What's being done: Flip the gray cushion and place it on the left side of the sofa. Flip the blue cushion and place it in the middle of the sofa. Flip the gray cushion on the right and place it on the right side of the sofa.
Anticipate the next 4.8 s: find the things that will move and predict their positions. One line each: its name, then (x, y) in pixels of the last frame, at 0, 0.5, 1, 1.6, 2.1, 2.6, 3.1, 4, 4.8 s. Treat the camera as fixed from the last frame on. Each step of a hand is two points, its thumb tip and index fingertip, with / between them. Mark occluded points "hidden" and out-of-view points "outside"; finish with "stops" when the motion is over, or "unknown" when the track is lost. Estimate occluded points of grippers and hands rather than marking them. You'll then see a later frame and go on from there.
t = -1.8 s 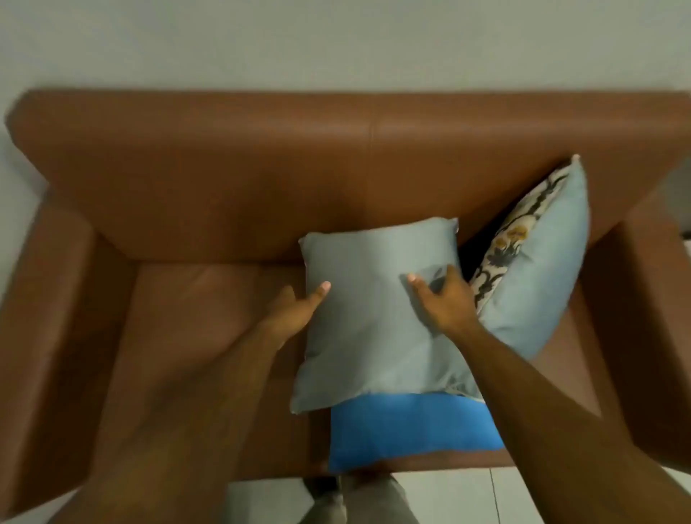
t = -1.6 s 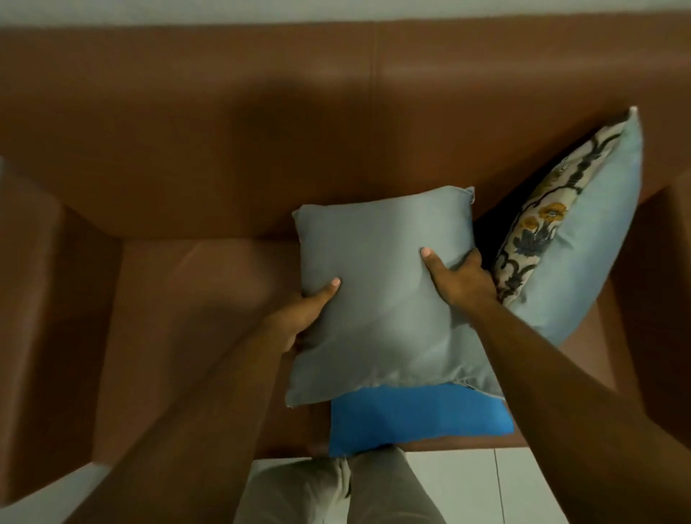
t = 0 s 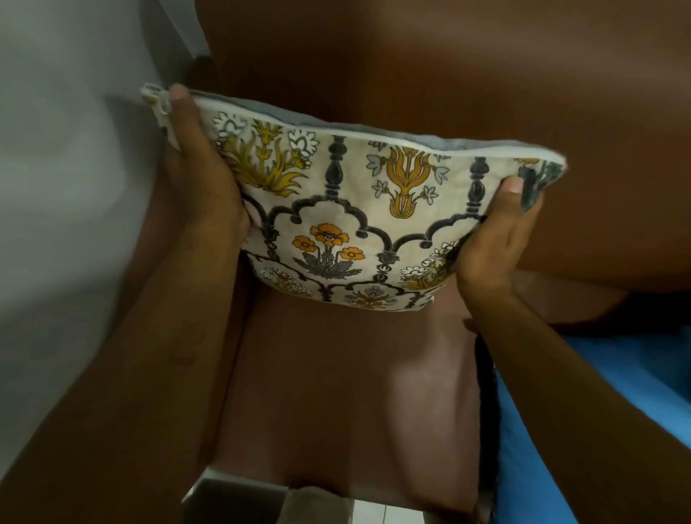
blue patterned cushion: (605, 421) (605, 421) (605, 421) (608, 444) (679, 396) (617, 272) (642, 288) (541, 260) (541, 260)
gray and cream floral cushion: outside outside outside outside outside outside outside outside (642, 408)

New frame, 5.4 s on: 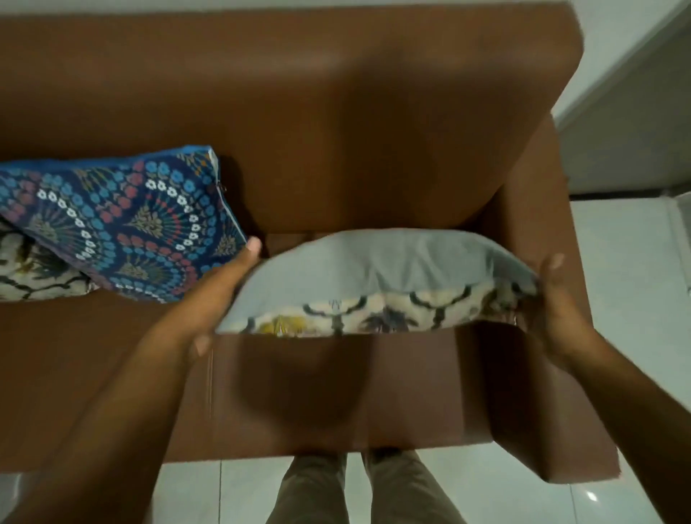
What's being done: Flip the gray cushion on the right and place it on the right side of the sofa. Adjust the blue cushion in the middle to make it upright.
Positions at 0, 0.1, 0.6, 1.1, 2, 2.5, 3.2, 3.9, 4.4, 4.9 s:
gray and cream floral cushion: (378, 286) (377, 240) (385, 201) (390, 207) (395, 185) (426, 175) (429, 182) (428, 192) (435, 200) (430, 196)
left hand: (273, 240)/(295, 268) (247, 195)/(281, 221) (321, 174)/(268, 168) (399, 198)/(376, 147) (382, 140)/(327, 157) (375, 144)/(343, 169) (399, 157)/(351, 151) (438, 201)/(406, 133) (432, 232)/(426, 165) (390, 221)/(362, 161)
right hand: (546, 268)/(485, 260) (520, 236)/(494, 217) (484, 183)/(511, 178) (428, 180)/(439, 150) (525, 110)/(489, 141) (546, 131)/(527, 137) (564, 135)/(548, 163) (541, 191)/(549, 196) (487, 205)/(519, 165) (546, 210)/(579, 193)

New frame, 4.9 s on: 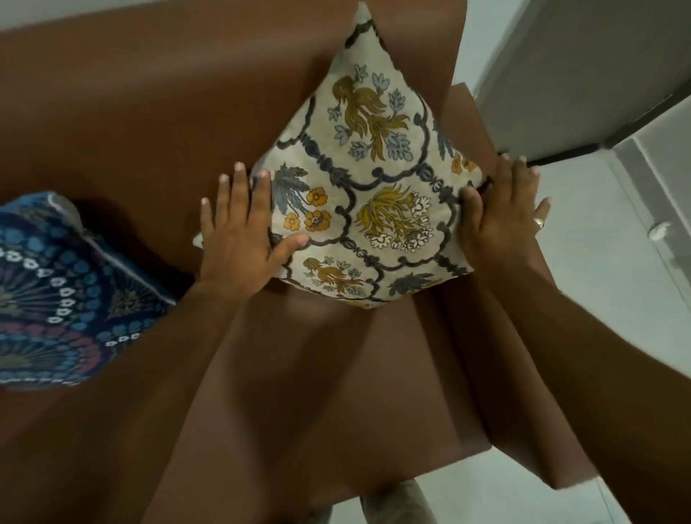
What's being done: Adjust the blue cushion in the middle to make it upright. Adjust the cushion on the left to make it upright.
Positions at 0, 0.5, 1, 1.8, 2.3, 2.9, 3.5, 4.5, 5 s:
blue patterned cushion: (59, 297) (59, 297) (45, 296) (15, 263) outside outside outside outside outside
gray and cream floral cushion: (356, 194) (403, 214) stops
left hand: (305, 232)/(257, 171) outside outside outside outside outside outside outside outside
right hand: (473, 183)/(506, 158) (64, 304)/(138, 227) (60, 301)/(75, 277) outside/(79, 186) (70, 234)/(129, 187) (0, 180)/(74, 197) (12, 194)/(85, 184) outside outside

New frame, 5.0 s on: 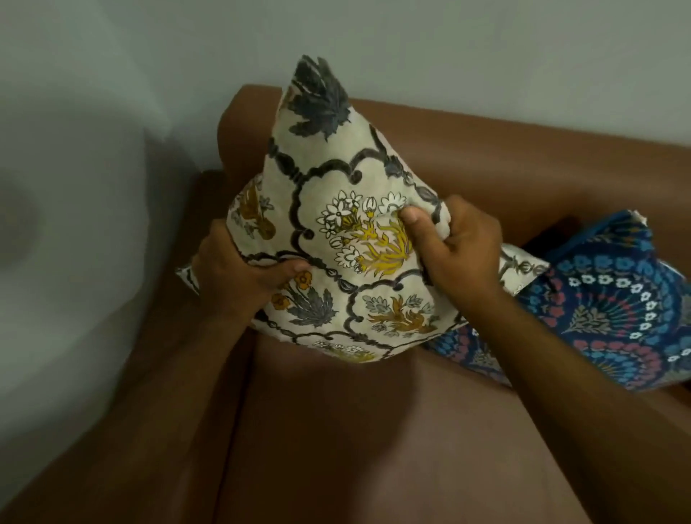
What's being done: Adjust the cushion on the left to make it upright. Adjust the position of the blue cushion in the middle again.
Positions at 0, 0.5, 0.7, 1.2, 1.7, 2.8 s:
gray and cream floral cushion: (340, 243) (306, 265) (303, 274) (300, 286) (274, 284) (274, 284)
blue patterned cushion: (588, 313) (588, 313) (588, 313) (588, 313) (595, 329) outside
left hand: (309, 255)/(238, 225) (279, 266)/(204, 236) (277, 279)/(204, 233) (276, 293)/(218, 247) (510, 354)/(463, 296) (602, 347)/(521, 267)
right hand: (413, 201)/(433, 233) (408, 227)/(404, 255) (405, 229)/(397, 222) (366, 260)/(382, 224) (580, 282)/(619, 244) outside

